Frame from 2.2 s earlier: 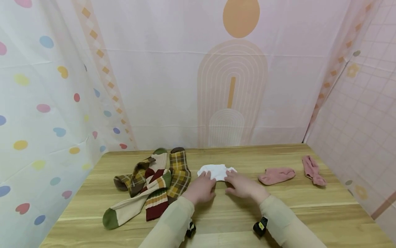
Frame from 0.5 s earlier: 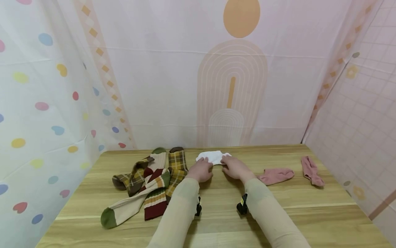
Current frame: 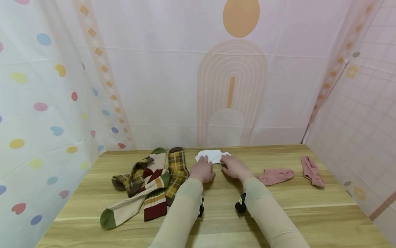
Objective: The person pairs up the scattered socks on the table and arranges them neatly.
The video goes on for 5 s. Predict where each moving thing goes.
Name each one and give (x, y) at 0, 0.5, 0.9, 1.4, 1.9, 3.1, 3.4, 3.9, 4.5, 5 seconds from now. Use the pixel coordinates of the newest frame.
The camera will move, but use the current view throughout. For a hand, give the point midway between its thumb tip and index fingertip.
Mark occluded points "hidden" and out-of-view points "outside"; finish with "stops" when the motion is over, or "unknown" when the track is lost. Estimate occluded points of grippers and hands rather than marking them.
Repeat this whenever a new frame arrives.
pink sock: (276, 176) (276, 176) (276, 176) (276, 176) (276, 176) (289, 174) (286, 173) (263, 182) (251, 178) (233, 186)
left hand: (204, 168) (204, 167) (204, 162) (208, 163) (211, 165) (221, 174) (223, 174) (222, 174) (215, 169) (207, 168)
right hand: (212, 165) (211, 163) (216, 161) (231, 160) (242, 164) (251, 183) (251, 181) (248, 178) (245, 169) (235, 172)

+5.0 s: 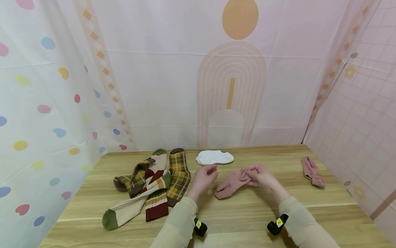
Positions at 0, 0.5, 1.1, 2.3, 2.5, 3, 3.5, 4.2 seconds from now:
pink sock: (233, 183) (232, 186) (232, 186) (231, 176) (229, 173) (227, 171) (224, 170) (217, 170)
left hand: (208, 168) (208, 174) (210, 185) (206, 173) (206, 170) (204, 167) (197, 166) (190, 164)
right hand: (235, 172) (236, 175) (235, 174) (235, 171) (236, 168) (236, 167) (235, 165) (226, 165)

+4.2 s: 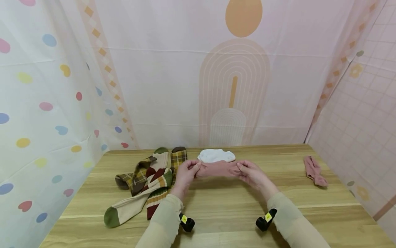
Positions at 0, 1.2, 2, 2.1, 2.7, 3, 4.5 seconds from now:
left hand: (192, 163) (192, 166) (193, 167) (193, 167) (190, 166) (191, 167) (218, 178)
right hand: (227, 164) (222, 167) (231, 166) (232, 167) (243, 165) (249, 165) (288, 164)

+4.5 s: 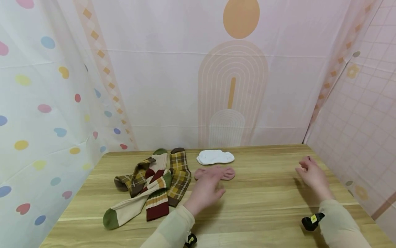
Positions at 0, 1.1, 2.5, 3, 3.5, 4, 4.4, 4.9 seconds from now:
pink sock: (308, 160) (307, 165) (253, 181) (253, 185) stops
left hand: (217, 179) (224, 185) (231, 184) (233, 188) (231, 188) (231, 189) (229, 189) (231, 185)
right hand: (287, 164) (286, 171) (248, 190) (250, 187) (257, 191) stops

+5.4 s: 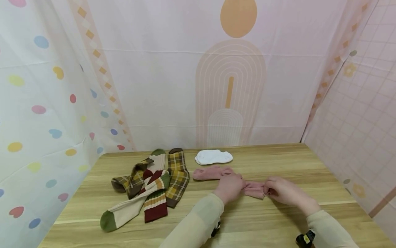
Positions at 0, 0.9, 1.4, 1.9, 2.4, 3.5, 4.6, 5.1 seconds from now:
pink sock: (253, 189) (253, 186) (253, 181) (250, 180) (243, 174) (229, 172) (216, 168) (216, 169)
left hand: (231, 188) (229, 189) (230, 187) (226, 178) (216, 170) (204, 167) (192, 164) (192, 164)
right hand: (256, 193) (257, 178) (256, 171) (255, 172) (252, 171) (233, 171) (222, 161) (219, 163)

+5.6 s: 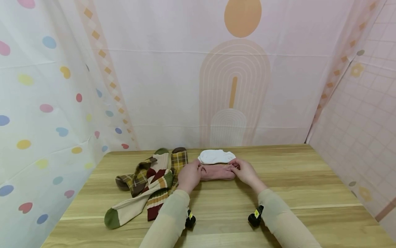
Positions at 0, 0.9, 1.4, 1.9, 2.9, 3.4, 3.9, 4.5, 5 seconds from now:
pink sock: (218, 172) (218, 172) (217, 173) (216, 174) (218, 165) stops
left hand: (193, 167) (200, 175) (202, 180) (204, 183) (205, 174) (203, 172) (204, 175) (206, 174) (205, 171)
right hand: (221, 166) (217, 170) (213, 179) (213, 183) (216, 174) (215, 173) (216, 173) (217, 168) (218, 165)

